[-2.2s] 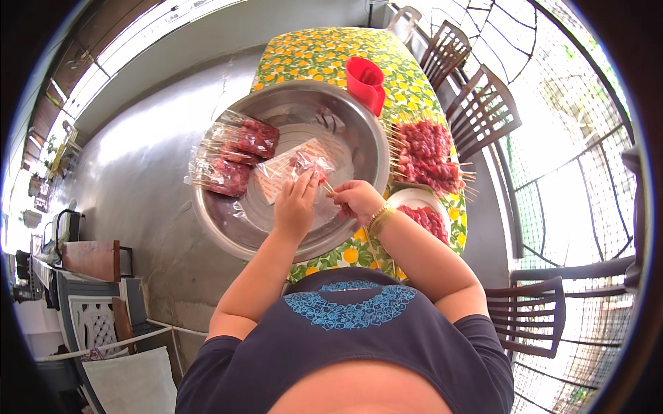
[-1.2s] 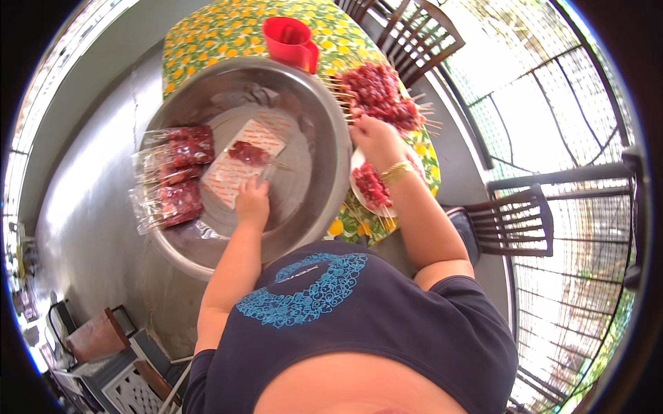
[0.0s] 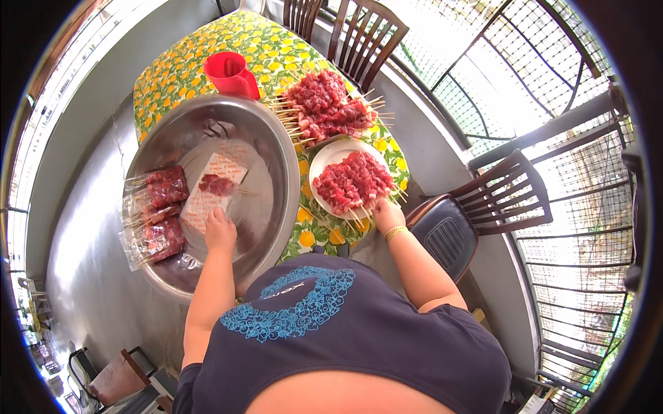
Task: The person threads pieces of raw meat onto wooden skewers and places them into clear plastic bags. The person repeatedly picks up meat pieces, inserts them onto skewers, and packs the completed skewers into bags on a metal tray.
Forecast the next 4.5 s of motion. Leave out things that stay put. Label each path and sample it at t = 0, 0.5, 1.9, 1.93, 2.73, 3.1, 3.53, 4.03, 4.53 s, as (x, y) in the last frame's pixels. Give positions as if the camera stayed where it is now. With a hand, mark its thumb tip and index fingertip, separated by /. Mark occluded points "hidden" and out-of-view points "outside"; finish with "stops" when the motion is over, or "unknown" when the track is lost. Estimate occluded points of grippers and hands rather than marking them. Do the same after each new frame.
raw meat skewers: (370, 178) (371, 179) (263, 201) (260, 207) (222, 193) (225, 192) (219, 196) stops
left hand: (229, 220)/(221, 213) (232, 221)/(224, 214) (226, 210)/(224, 209) (226, 210)/(224, 208) (229, 212)/(228, 210) (231, 219)/(231, 216) (231, 220)/(231, 217) (255, 213)/(262, 218) (247, 213)/(250, 211)
right hand: (373, 208)/(377, 209) (381, 208)/(382, 209) (316, 203)/(317, 207) (302, 205)/(305, 210) (251, 203)/(255, 206) (258, 196)/(262, 200) (252, 203)/(255, 207) (248, 211)/(250, 210) (252, 209)/(253, 205)

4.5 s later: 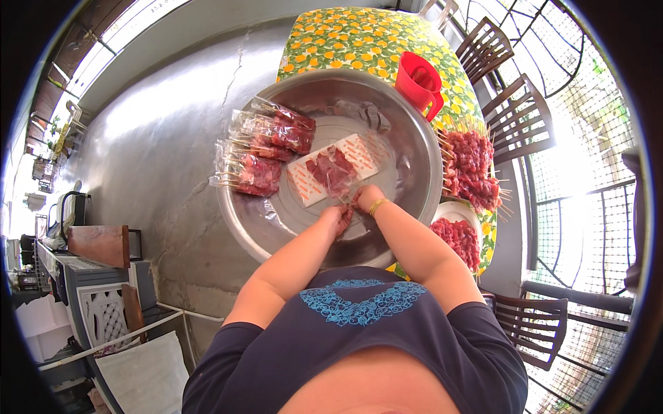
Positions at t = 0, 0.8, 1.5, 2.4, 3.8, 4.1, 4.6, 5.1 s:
raw meat skewers: hidden hidden (467, 247) (467, 248) (346, 186) (323, 176) (319, 177) hidden
left hand: (344, 203)/(348, 204) (333, 202)/(320, 200) (330, 196)/(329, 191) (332, 194)/(330, 189) (342, 187)/(340, 186) (336, 194)/(338, 194) (338, 199)/(335, 192) (335, 194)/(333, 190)
right hand: (351, 204)/(354, 200) (360, 194)/(364, 200) (466, 280)/(471, 278) (468, 279)/(469, 279) (364, 210)/(366, 209) (343, 208)/(347, 206) (446, 192)/(443, 188) (435, 278)/(438, 276)

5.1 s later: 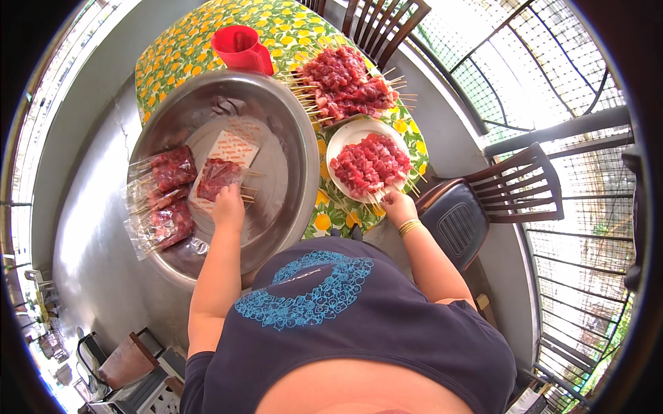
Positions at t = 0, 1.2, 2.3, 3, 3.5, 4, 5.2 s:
clear plastic bag: (220, 179) (219, 178) (220, 180) (230, 182) (265, 213) (248, 208) (254, 214)
raw meat skewers: (378, 166) (309, 146) (232, 170) hidden hidden hidden hidden
left hand: (239, 193)/(235, 191) (235, 185)/(231, 187) (246, 194)/(246, 190) (244, 201)/(235, 204) (242, 211)/(236, 217) (234, 217)/(234, 213) (243, 235)/(245, 227)
right hand: (382, 203)/(385, 199) (361, 174)/(355, 171) (276, 183)/(276, 179) (247, 173)/(246, 168) (264, 177)/(264, 175) (267, 180)/(259, 180) (281, 192)/(273, 193)

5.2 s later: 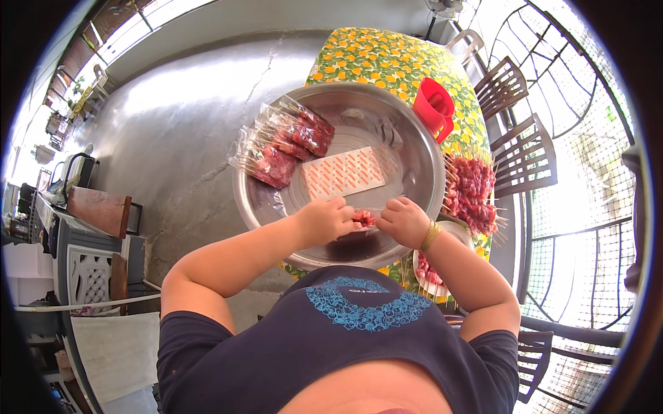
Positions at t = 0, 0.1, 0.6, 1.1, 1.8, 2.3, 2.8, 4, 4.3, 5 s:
clear plastic bag: (359, 225) (363, 224) (361, 238) (362, 237) (365, 192) (368, 171) (373, 177) (381, 194) (382, 205) (372, 209)
left hand: (339, 230)/(346, 227) (341, 241)/(348, 238) (332, 243)/(341, 242) (334, 237)/(341, 217) (341, 137)/(360, 142) (365, 193)/(364, 163) (371, 205)/(370, 175) (373, 218)/(379, 190) (374, 224)/(380, 199) (369, 222)/(374, 205)
right hand: (389, 228)/(384, 223) (390, 225)/(384, 219) (393, 244)/(388, 240) (395, 239)/(392, 234) (372, 222)/(364, 189) (385, 193)/(387, 170) (397, 194)/(401, 175) (419, 174)/(432, 135) (404, 188)/(399, 129) (368, 185)/(368, 170)

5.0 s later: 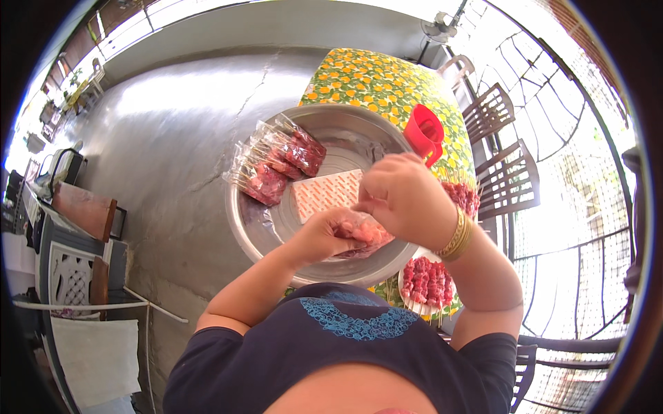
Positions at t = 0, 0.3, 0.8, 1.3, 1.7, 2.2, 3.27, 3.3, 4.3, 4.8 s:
clear plastic bag: (362, 231) (368, 237) (347, 181) (324, 139) (308, 136) (315, 146) stops
clear plastic bag: hidden hidden hidden hidden hidden (359, 190) (364, 191) (379, 188) (368, 213) (356, 232)
left hand: (361, 243)/(366, 227) (355, 249)/(357, 236) (345, 199)/(345, 184) (308, 130)/(311, 128) (284, 122)/(285, 118) (326, 226)/(335, 209) (320, 224)/(334, 214) (320, 225)/(334, 214) (356, 222)/(352, 217) (348, 240)/(348, 237)
right hand: (366, 209)/(367, 195) (459, 179)/(462, 173) (362, 207)/(357, 192) (341, 131)/(343, 128) (311, 157)/(330, 150) (377, 187)/(385, 186) (395, 168)/(399, 173) (406, 159)/(409, 165) (393, 218)/(398, 202) (363, 240)/(368, 239)

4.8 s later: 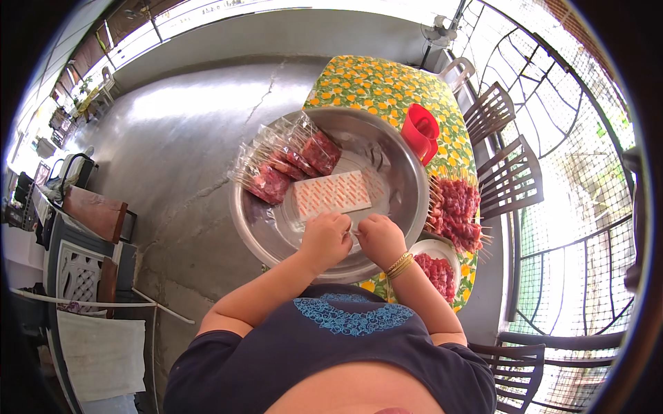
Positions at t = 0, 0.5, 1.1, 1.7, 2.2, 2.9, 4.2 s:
clear plastic bag: (352, 225) (355, 228) (353, 203) (366, 213) (364, 218) (362, 196) (341, 217)
left hand: (344, 232)/(344, 229) (352, 219)/(347, 209) (339, 204)/(339, 203) (344, 213)/(344, 207) (353, 224)/(350, 209) (351, 223)/(359, 216) (326, 218)/(343, 209)
right hand: (359, 232)/(364, 232) (365, 228)/(373, 231) (364, 213)/(367, 212) (390, 205)/(381, 211) (386, 204)/(384, 201) (386, 211)/(382, 195) (443, 311)/(457, 310)

